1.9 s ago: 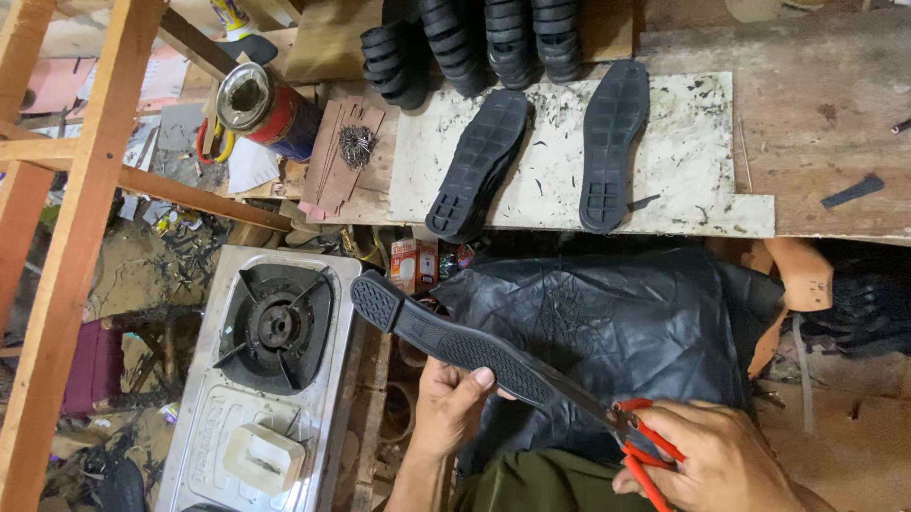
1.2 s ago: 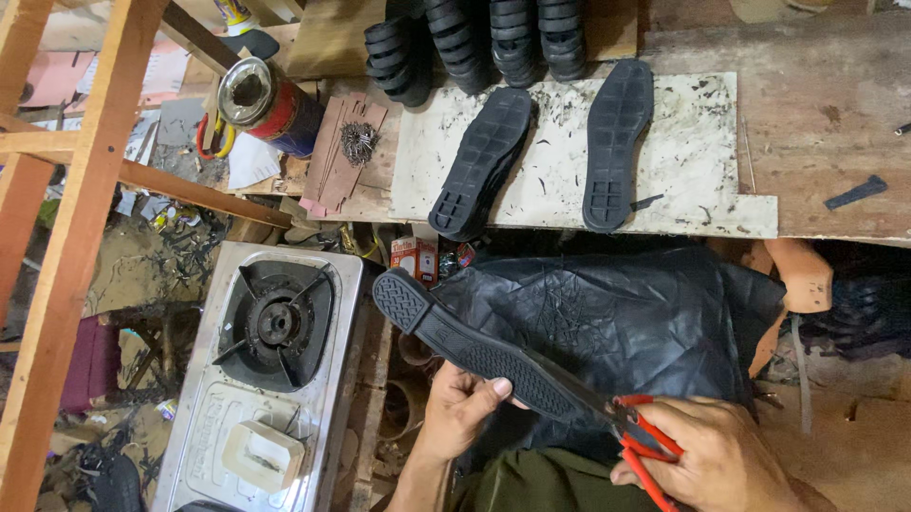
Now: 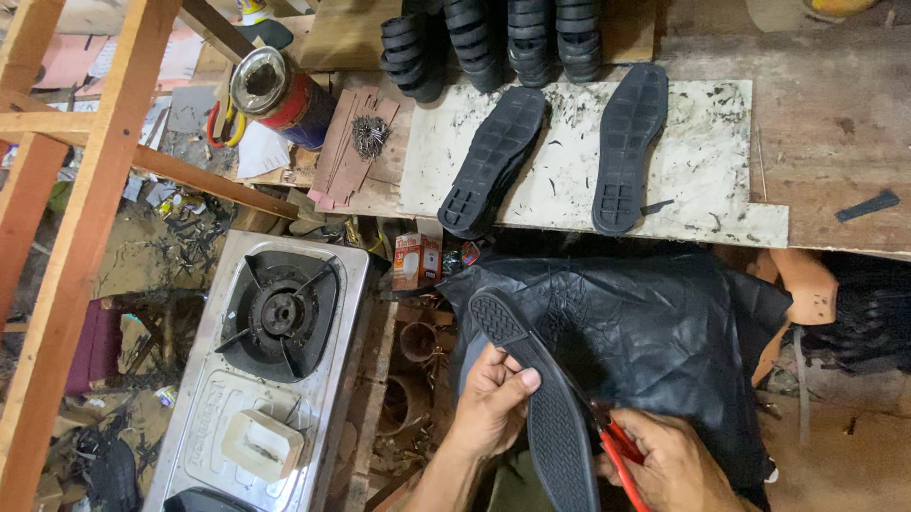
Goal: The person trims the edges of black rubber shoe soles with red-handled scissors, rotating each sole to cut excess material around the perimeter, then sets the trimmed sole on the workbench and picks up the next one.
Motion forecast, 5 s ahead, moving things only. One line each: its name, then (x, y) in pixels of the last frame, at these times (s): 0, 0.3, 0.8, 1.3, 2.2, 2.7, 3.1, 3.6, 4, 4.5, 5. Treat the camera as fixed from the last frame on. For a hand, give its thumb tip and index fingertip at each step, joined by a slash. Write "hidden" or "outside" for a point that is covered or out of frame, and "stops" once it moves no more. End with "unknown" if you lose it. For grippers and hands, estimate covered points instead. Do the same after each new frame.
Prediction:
red-handled scissors: (604, 428) (600, 428) (598, 417) (603, 401) (614, 407) (626, 414) (631, 417) (653, 435) (645, 431) (632, 384) (603, 373)
black rubber shoe sole: (547, 391) (543, 390) (554, 397) (521, 366) (522, 364) (526, 372) (535, 382) (530, 392) (528, 392) (498, 375) (534, 396)
left hand: (535, 373)/(535, 344) (531, 374)/(529, 340) (545, 386)/(539, 366) (482, 329)/(491, 308) (506, 371)/(519, 354) (515, 375)/(524, 358) (520, 389)/(532, 368) (514, 400)/(527, 369) (515, 409)/(528, 373) (453, 319)/(510, 297) (488, 339)/(549, 355)
right hand: (596, 461)/(595, 413) (596, 468)/(601, 422) (591, 438)/(594, 415) (594, 448)/(609, 403) (605, 468)/(625, 409) (624, 480)/(639, 415) (633, 484)/(645, 408) (672, 503)/(676, 447) (669, 497)/(675, 443) (621, 435)/(646, 388) (595, 422)/(616, 370)

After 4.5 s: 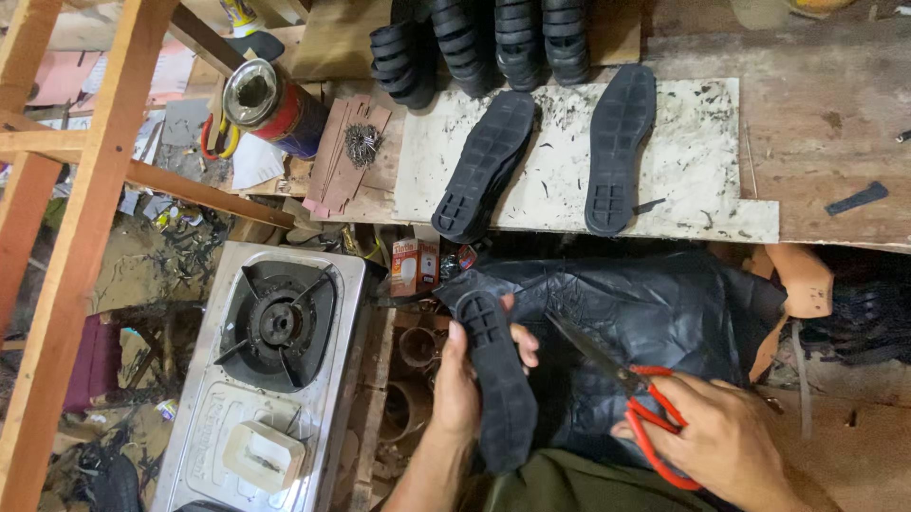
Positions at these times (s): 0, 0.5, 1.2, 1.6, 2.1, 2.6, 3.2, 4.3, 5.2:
red-handled scissors: (631, 383) (601, 373) (641, 373) (646, 375) (653, 365) (646, 362) (652, 361) (642, 408) (619, 426)
black rubber shoe sole: (497, 378) (533, 398) (517, 415) (524, 413) (542, 193) (610, 151) (619, 146) stops
black rubber shoe sole: (484, 164) (484, 164) (484, 164) (484, 164) (484, 164) (484, 164) (484, 164) (472, 294) (484, 326)
left hand: (450, 324)/(507, 300) (486, 342)/(547, 356) (501, 347)/(544, 387) (508, 343)/(555, 380) (528, 257)/(470, 226) (620, 233)/(593, 205) (558, 192)/(526, 171) (513, 320)/(507, 308) (511, 360)/(509, 339)
right hand: (622, 434)/(645, 386) (595, 422)/(614, 369) (652, 417)/(666, 360) (669, 419)/(679, 368) (636, 391)/(665, 364) (642, 398)/(640, 384) (631, 389)/(664, 371) (631, 444)/(645, 397) (618, 476)/(627, 412)

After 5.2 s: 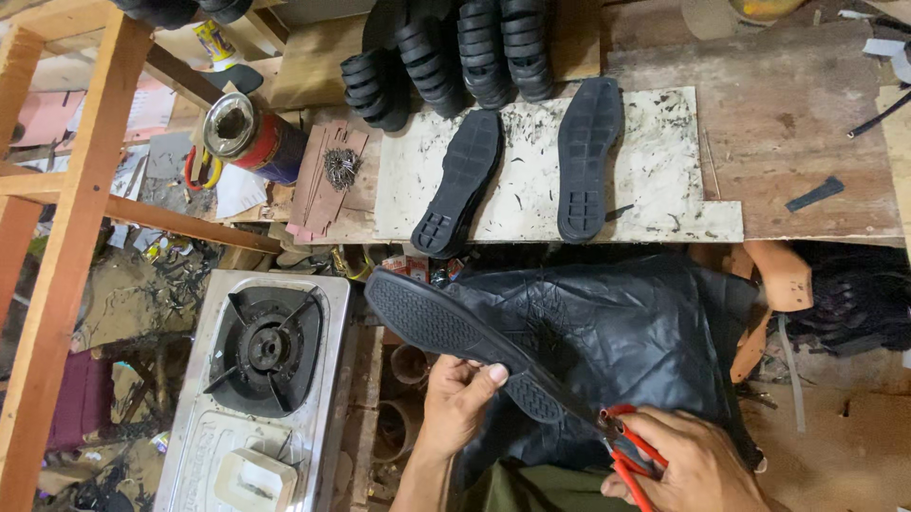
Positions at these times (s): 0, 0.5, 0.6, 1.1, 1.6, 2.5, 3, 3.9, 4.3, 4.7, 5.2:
red-handled scissors: (609, 431) (610, 434) (607, 430) (602, 439) (596, 426) (586, 411) (589, 416) (588, 408) (608, 404) (599, 409) (628, 432)
black rubber shoe sole: (467, 338) (476, 344) (488, 351) (489, 357) (525, 385) (528, 387) (521, 379) (532, 397) (502, 376) (514, 393) (517, 410)
left hand: (498, 371)/(495, 350) (509, 375)/(497, 335) (520, 386)/(513, 347) (502, 365)/(502, 341) (544, 402)/(539, 367) (532, 391)/(524, 343) (486, 372)/(508, 352) (510, 382)/(523, 362) (487, 368)/(500, 352) (504, 387)/(516, 381) (505, 405)/(521, 394)
right hand: (611, 482)/(616, 416) (607, 482)/(614, 422) (602, 476)/(607, 407) (604, 483)/(618, 462) (595, 456)/(594, 404) (570, 451)/(585, 390) (575, 461)/(590, 407) (582, 460)/(591, 401) (604, 457)/(618, 426) (595, 470)/(600, 392) (644, 497)/(649, 455)

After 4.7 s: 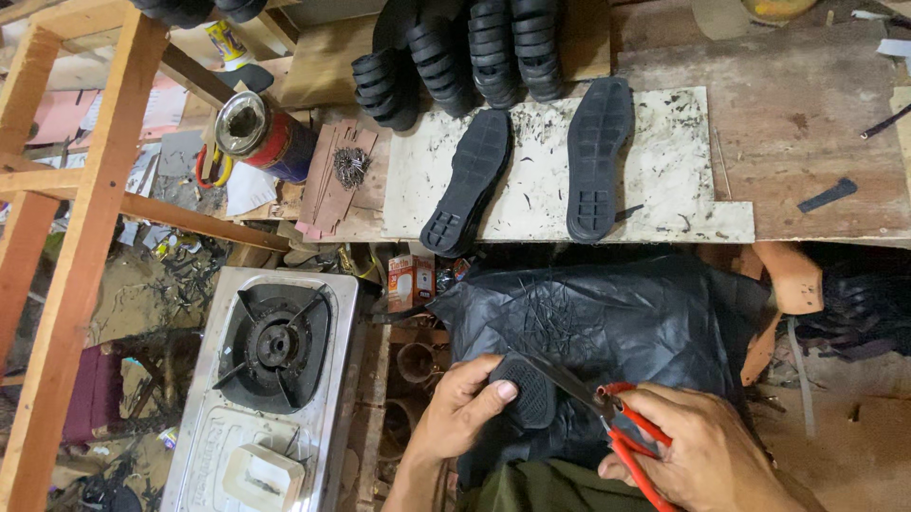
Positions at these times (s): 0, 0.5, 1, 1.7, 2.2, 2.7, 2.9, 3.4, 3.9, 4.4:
red-handled scissors: (606, 410) (635, 434) (641, 411) (728, 333) (746, 323) (633, 391) (615, 402) (623, 423) (628, 432) (628, 433)
black rubber shoe sole: (524, 391) (528, 409) (543, 415) (560, 425) (640, 385) (456, 325) (453, 331) (457, 339) (476, 353) (488, 355)
left hand: (511, 387)/(523, 380) (513, 404)/(528, 393) (528, 410)/(543, 395) (547, 420)/(563, 405) (565, 474)/(592, 461) (494, 356)/(487, 322) (484, 361)/(472, 322) (490, 375)/(476, 336) (508, 399)/(505, 360) (515, 408)/(516, 366)
right hand: (603, 471)/(608, 392) (652, 499)/(656, 456) (645, 475)/(642, 422) (671, 388)/(674, 357) (675, 381)/(686, 353) (615, 441)/(632, 380) (602, 460)/(617, 389) (612, 482)/(627, 425) (630, 491)/(639, 448) (631, 491)/(627, 442)

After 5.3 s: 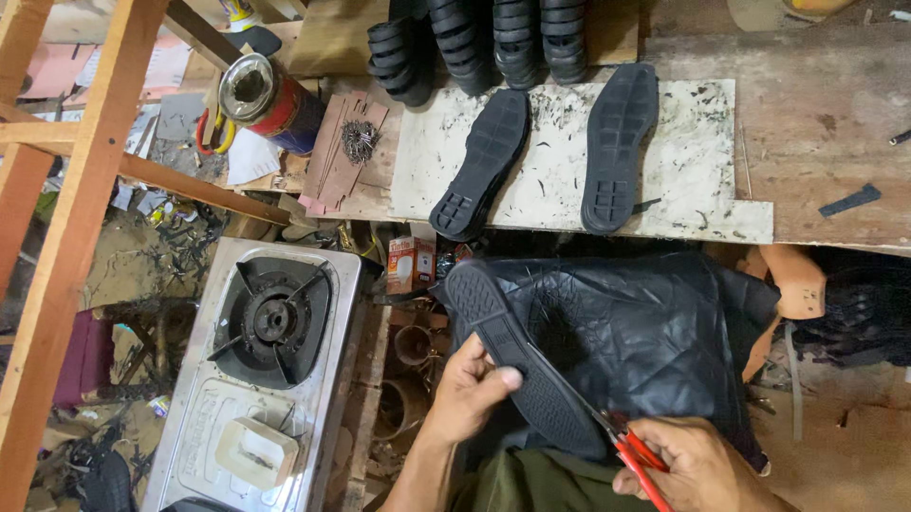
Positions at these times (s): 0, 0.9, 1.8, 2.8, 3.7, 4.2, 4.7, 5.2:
red-handled scissors: (619, 441) (612, 435) (605, 410) (635, 425) (635, 435) (652, 403) (605, 374) (615, 377)
black rubber shoe sole: (520, 357) (535, 385) (528, 371) (513, 382) (525, 399) (494, 363) (527, 396) (534, 400)
left hand: (514, 376)/(517, 336) (527, 369)/(525, 334) (494, 332)/(508, 315) (505, 391)/(522, 363) (519, 414)/(532, 380) (502, 402)/(509, 320) (483, 338)/(556, 370) (490, 341)/(565, 374)
right hand: (615, 467)/(612, 449) (608, 467)/(595, 432) (591, 450)/(605, 411) (647, 492)/(650, 430) (649, 499)/(658, 442) (646, 455)/(658, 416) (598, 419)/(622, 365) (611, 421)/(632, 370)

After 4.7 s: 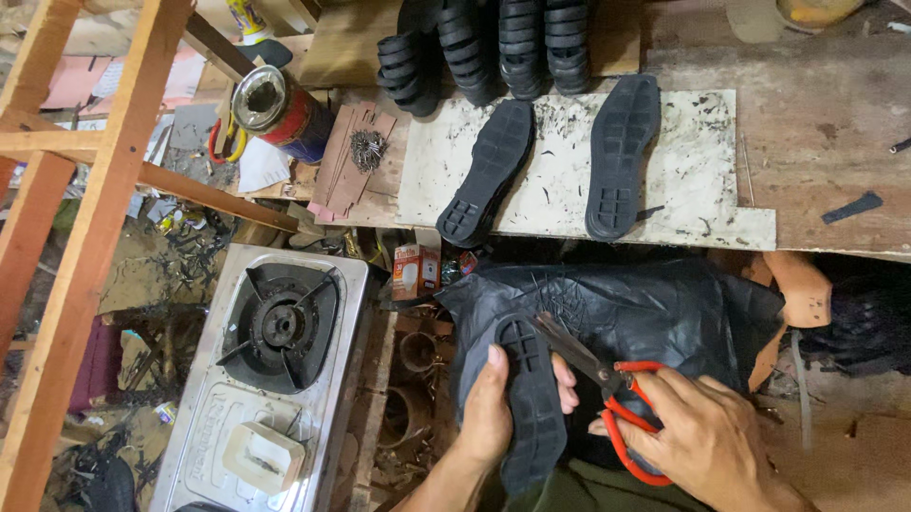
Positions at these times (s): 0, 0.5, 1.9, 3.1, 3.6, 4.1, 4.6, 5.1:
red-handled scissors: (611, 380) (620, 383) (634, 382) (652, 380) (625, 419) (628, 405) (617, 423) (629, 433)
black rubber shoe sole: (532, 401) (540, 405) (614, 152) stops
black rubber shoe sole: (487, 169) (487, 169) (487, 169) (527, 288) (499, 293) (517, 303) (459, 294) (463, 304)
left hand: (488, 344)/(561, 375) (496, 346)/(570, 380) (622, 230)/(610, 200) (548, 329)/(545, 293) (528, 335)/(514, 294) (526, 345)/(518, 299) (492, 333)/(467, 289) (494, 348)/(475, 304)
right hand: (603, 425)/(628, 371) (617, 427)/(637, 376) (626, 410)/(651, 379) (627, 406)/(642, 389) (622, 461)/(623, 412) (625, 441)/(620, 408) (614, 473)/(618, 426) (628, 463)/(627, 440)

